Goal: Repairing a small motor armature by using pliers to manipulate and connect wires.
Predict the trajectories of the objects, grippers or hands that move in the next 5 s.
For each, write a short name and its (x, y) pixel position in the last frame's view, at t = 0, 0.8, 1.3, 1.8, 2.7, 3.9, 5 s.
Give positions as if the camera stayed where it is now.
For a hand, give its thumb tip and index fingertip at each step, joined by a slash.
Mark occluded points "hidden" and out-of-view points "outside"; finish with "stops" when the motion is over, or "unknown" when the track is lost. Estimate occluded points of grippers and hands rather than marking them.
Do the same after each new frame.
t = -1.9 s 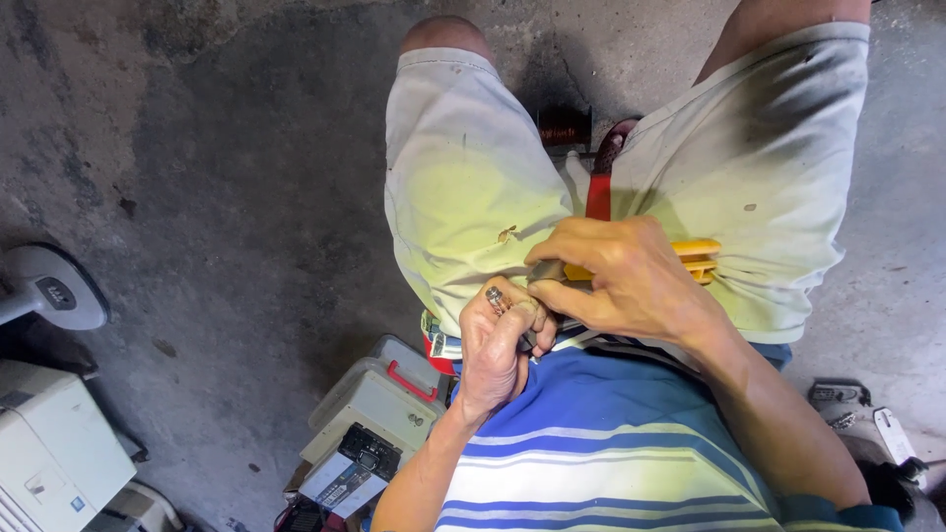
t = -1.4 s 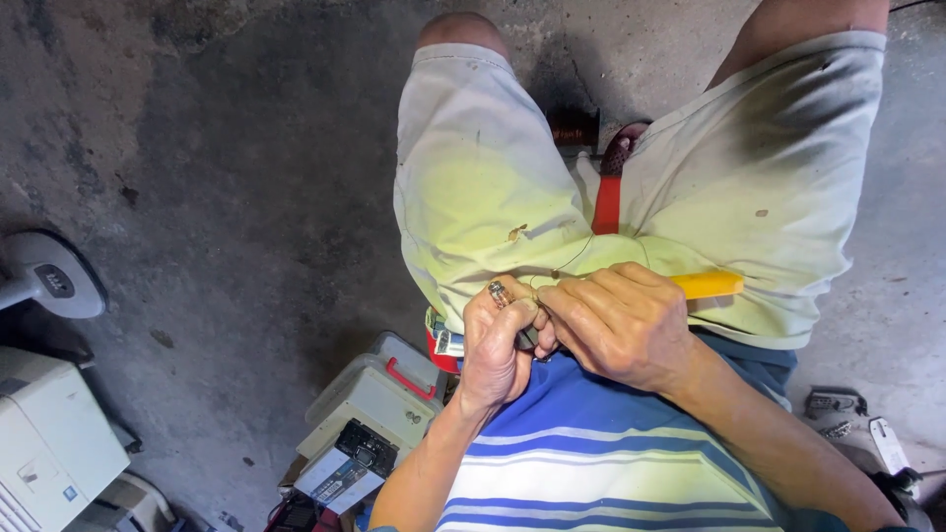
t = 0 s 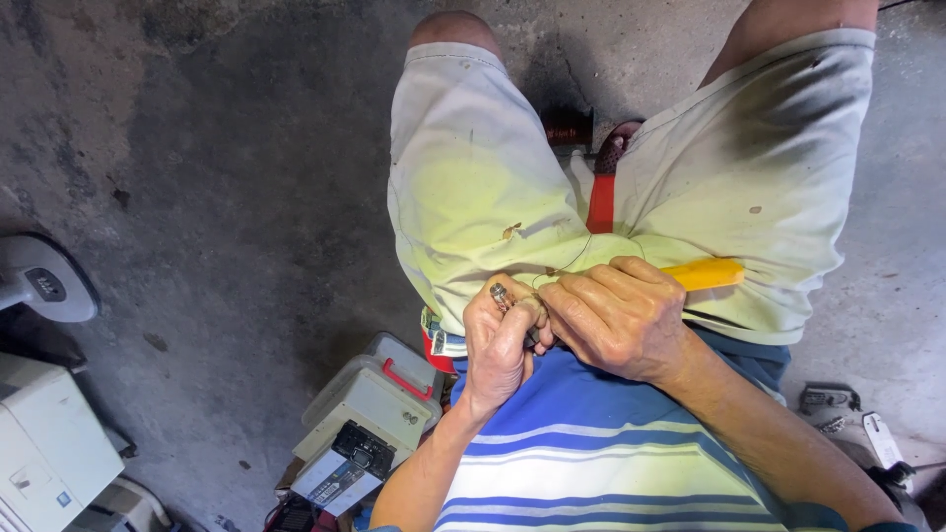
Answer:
left hand: (538, 306)/(537, 319) (539, 306)/(539, 320) (534, 303)/(539, 312) (522, 301)/(514, 309) (526, 302)/(519, 315) (531, 305)/(524, 319) (540, 297)/(537, 314)

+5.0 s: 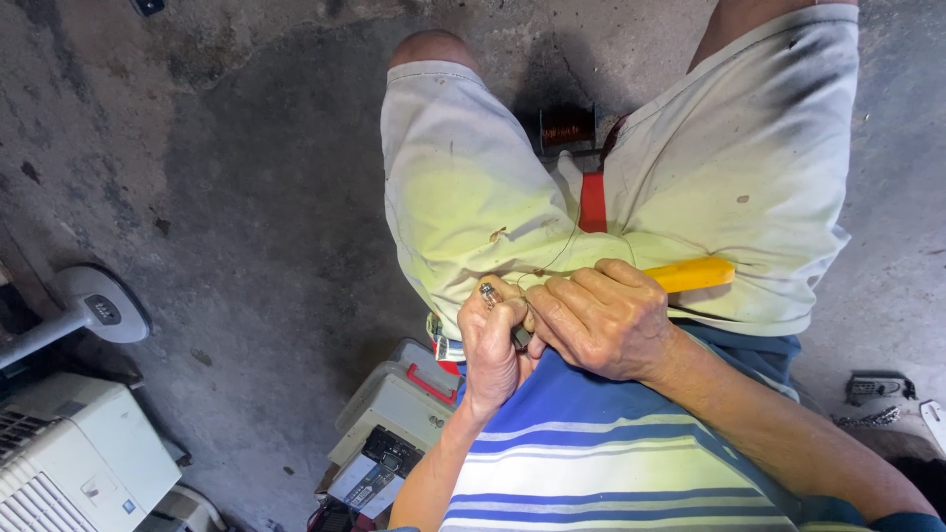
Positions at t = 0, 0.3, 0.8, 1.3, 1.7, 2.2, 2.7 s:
small motor armature: (506, 318) (488, 319) stops
yellow utility knife: (661, 278) (658, 278) (635, 271) (628, 264) stops
left hand: (524, 298)/(522, 315) (501, 301)/(496, 313) (490, 301)/(496, 312) (485, 308)/(501, 315) (491, 312)/(496, 316) stops
right hand: (530, 305)/(533, 293) (535, 312)/(525, 300) (511, 311)/(506, 296) (512, 318)/(503, 301) (517, 318)/(509, 306) (520, 328)/(515, 319) (516, 320)/(510, 309)

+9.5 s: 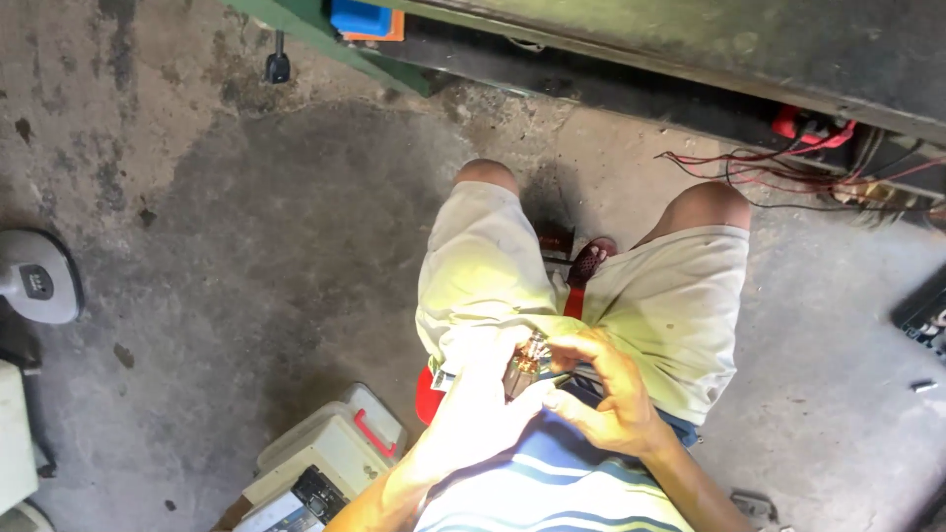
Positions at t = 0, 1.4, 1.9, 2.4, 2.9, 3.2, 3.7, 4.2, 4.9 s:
small motor armature: (522, 369) (531, 347) (532, 356) (528, 356) (525, 354) (521, 356) (538, 358) (540, 359) (529, 366)
thin copper wire: hidden (565, 332) (572, 332) (573, 327) (565, 334) (563, 339) (568, 346) (587, 330) (589, 331)
left hand: (548, 383)/(536, 340) (530, 359)/(523, 334) (520, 353)/(522, 340) (512, 339)/(524, 342) (509, 333)/(526, 332) (506, 339)/(535, 345) (536, 367)/(545, 366) (539, 360)/(546, 367) (517, 348)/(510, 400)
right hand: (547, 394)/(557, 340) (553, 366)/(551, 350) (554, 367)/(548, 358) (550, 356)/(545, 361) (551, 354)/(542, 318) (542, 356)/(530, 327) (552, 360)/(545, 338) (554, 358)/(547, 347) (551, 362)/(544, 362)

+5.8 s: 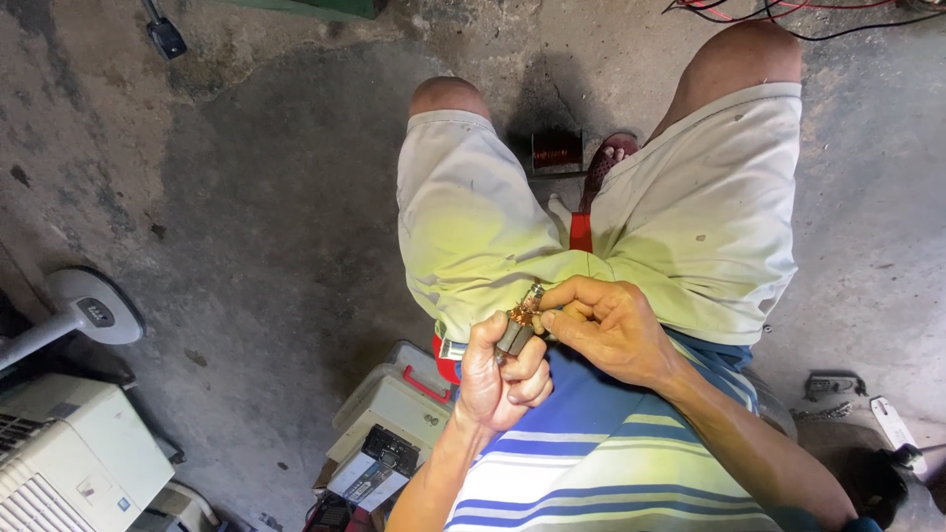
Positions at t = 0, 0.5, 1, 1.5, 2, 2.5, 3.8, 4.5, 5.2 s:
small motor armature: (517, 330) (521, 327) (521, 323) (522, 323) (522, 315) (518, 311) stops
left hand: (500, 317)/(529, 349) (504, 318)/(557, 319) (503, 310)/(517, 362) (510, 312)/(527, 332) (541, 326)/(528, 302) (532, 317)/(512, 304) (526, 322)/(515, 301) (528, 312)/(511, 297) (531, 315)/(510, 296)
right hand: (554, 319)/(535, 306) (555, 318)/(538, 307) (556, 314)/(546, 310) (556, 312)/(546, 278) (563, 315)/(554, 308) (563, 318)/(558, 315) (551, 316)/(543, 314) stops

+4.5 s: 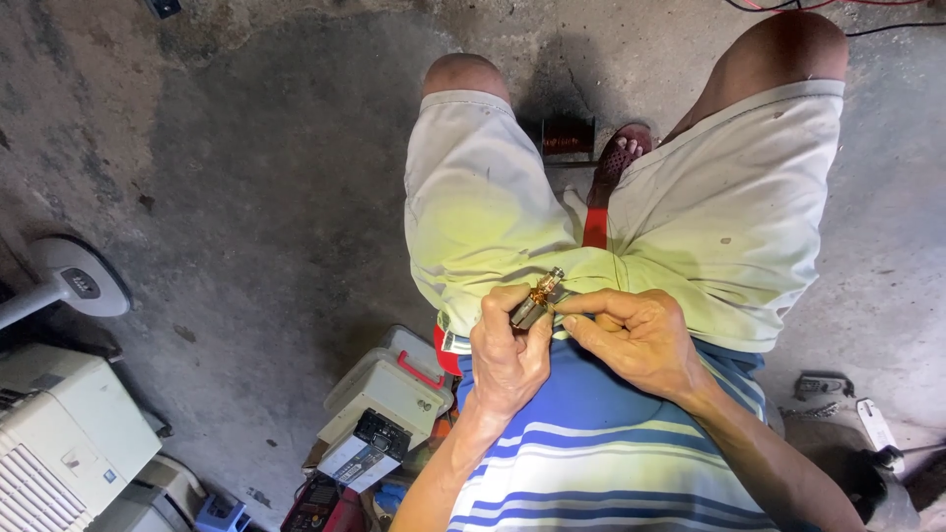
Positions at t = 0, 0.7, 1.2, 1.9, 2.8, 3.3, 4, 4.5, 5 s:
small motor armature: (534, 304) (534, 307) (532, 304) (534, 307) (546, 322) (542, 328) (540, 333) stops
thin copper wire: (594, 278) (594, 277) (597, 276) (599, 279) (600, 286) (606, 291) (609, 292) (607, 290) (614, 282)
left hand: (543, 312)/(526, 296) (548, 316)/(526, 296) (541, 320)/(527, 289) (525, 317)/(533, 292) (541, 317)/(556, 308) (538, 322)/(549, 319) (539, 332)/(545, 325) (541, 332)/(546, 327) (529, 330)/(558, 335)
right hand: (573, 325)/(560, 309) (573, 320)/(558, 310) (568, 314)/(551, 307) (562, 312)/(547, 309) (570, 321)/(555, 324) (563, 328)/(548, 330) (558, 334)/(547, 334) (561, 331)/(553, 334) (560, 324)/(551, 320)

